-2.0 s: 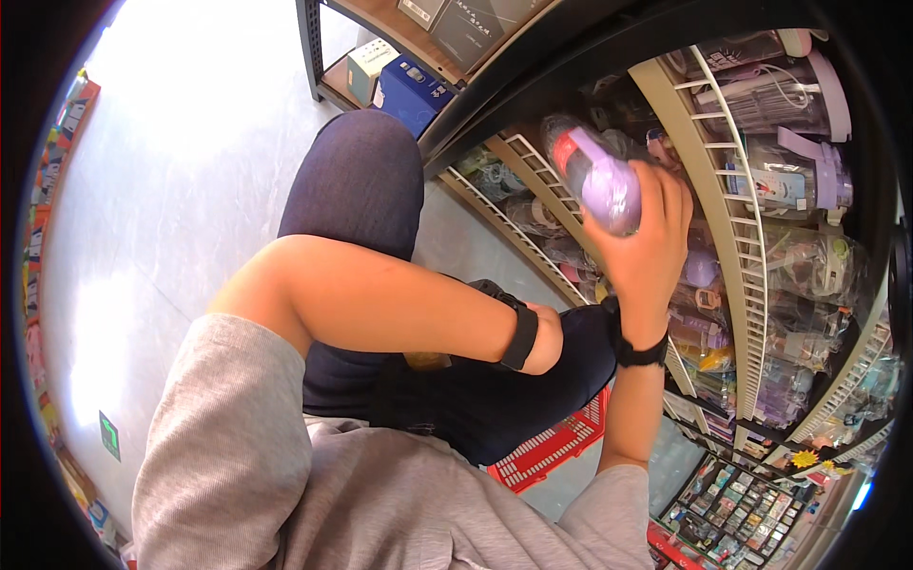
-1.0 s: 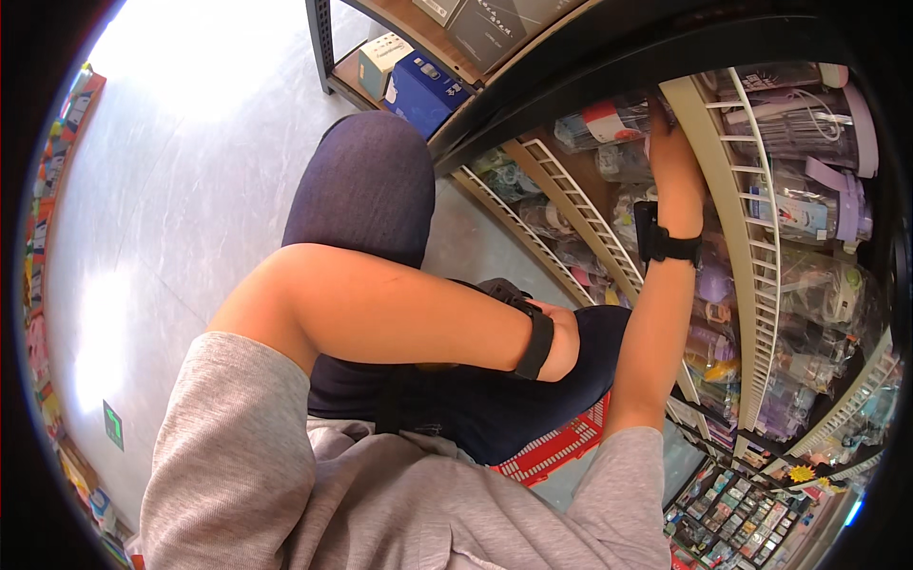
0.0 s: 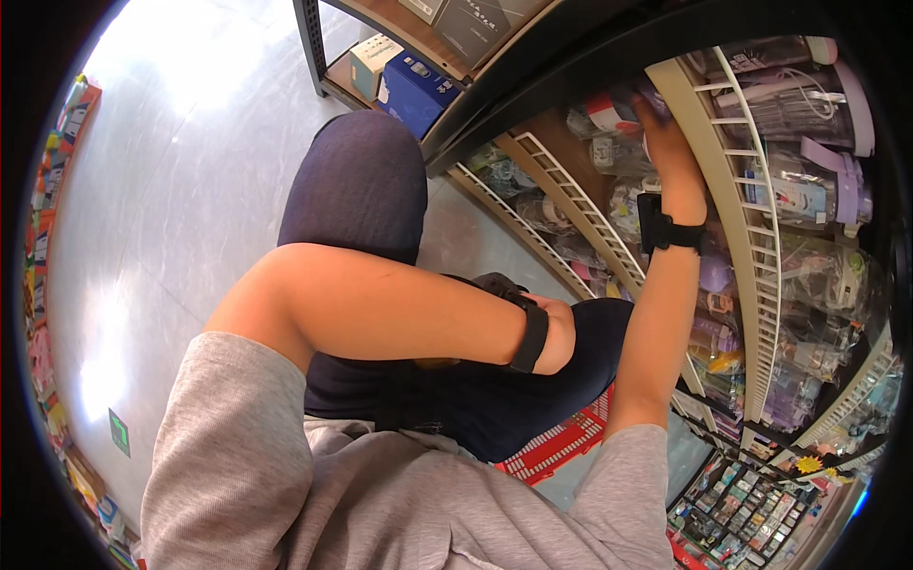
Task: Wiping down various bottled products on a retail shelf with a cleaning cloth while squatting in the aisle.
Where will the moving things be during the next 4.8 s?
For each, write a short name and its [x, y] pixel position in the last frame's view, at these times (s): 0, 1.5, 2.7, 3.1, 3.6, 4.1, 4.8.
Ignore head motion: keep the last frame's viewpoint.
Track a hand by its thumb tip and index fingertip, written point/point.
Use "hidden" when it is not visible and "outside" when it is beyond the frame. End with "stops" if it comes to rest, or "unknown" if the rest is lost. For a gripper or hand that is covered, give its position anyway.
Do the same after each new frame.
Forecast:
gray and yellow cleaning cloth: [498, 285] [490, 285] [604, 298] [673, 419] [690, 390] [703, 408] [696, 442]
wide clear bottle with lavender domed lid: [713, 272] [713, 272] [713, 272] [713, 272] [713, 272] [699, 278] [705, 347]
left hand: [512, 351]/[519, 341] [502, 345]/[509, 334] [603, 279]/[618, 292] [666, 406]/[680, 426] [675, 292]/[684, 258] [697, 272]/[707, 221] [661, 439]/[695, 414]
right hand: [632, 97]/[651, 91] [648, 200]/[663, 175] [655, 447]/[670, 430] [603, 471]/[641, 458] [684, 401]/[700, 398] [693, 415]/[711, 415] [685, 446]/[721, 430]

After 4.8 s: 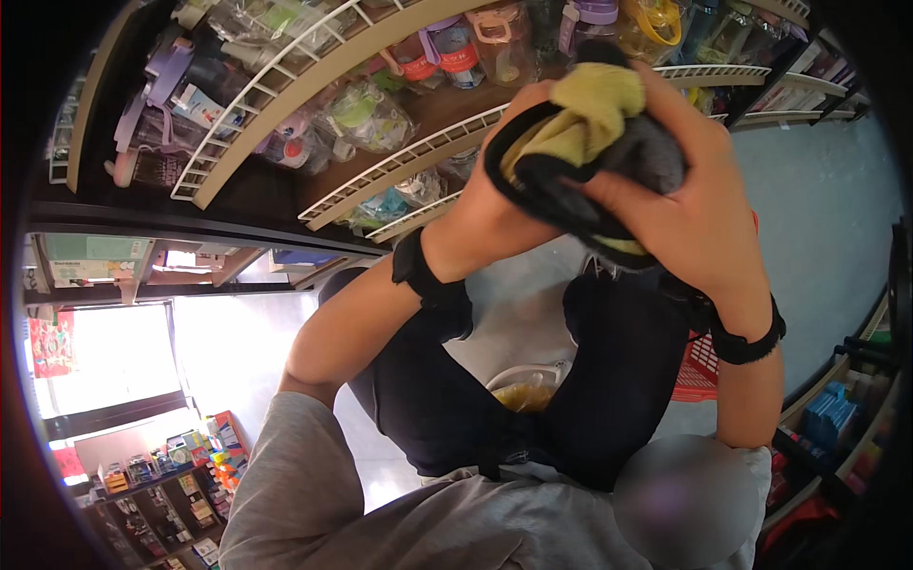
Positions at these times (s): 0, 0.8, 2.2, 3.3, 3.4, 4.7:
gray and yellow cleaning cloth: [588, 150] [689, 168] [663, 259] [582, 124] [571, 109] [412, 119]
wide clear bottle with lavender domed lid: [489, 83] [583, 107] hidden [677, 231] stops
clear bottle with pink lid and red label: [414, 60] [414, 60] [414, 60] [414, 60] [414, 60] [457, 75]
left hand: [602, 208]/[592, 117] [596, 124]/[595, 75] [537, 196]/[556, 170] [551, 217]/[552, 192] [553, 211]/[553, 188] [442, 131]/[398, 92]
right hand: [581, 180]/[590, 73] [685, 197]/[695, 135] [659, 227]/[667, 221] [499, 46]/[510, 26] [480, 52]/[491, 28] [446, 100]/[436, 36]

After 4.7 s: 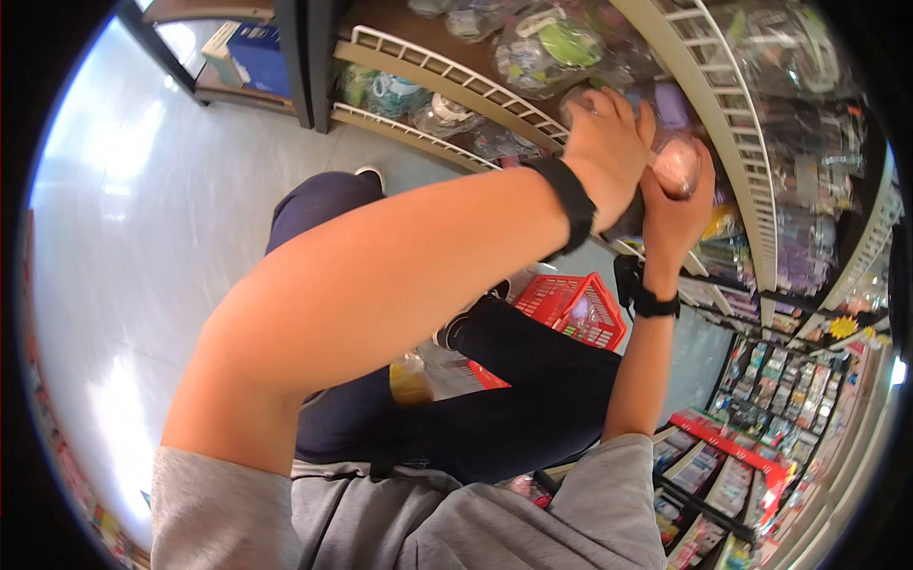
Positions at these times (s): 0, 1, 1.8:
gray and yellow cleaning cloth: [599, 121] [720, 282] [669, 282]
clear bottle with pink lid and red label: [673, 167] [664, 271] [655, 202]
left hand: [605, 157]/[624, 102] [645, 291]/[683, 252] [702, 186]/[680, 161]
right hand: [644, 159]/[698, 140] [667, 296]/[717, 286] [619, 289]/[699, 241]

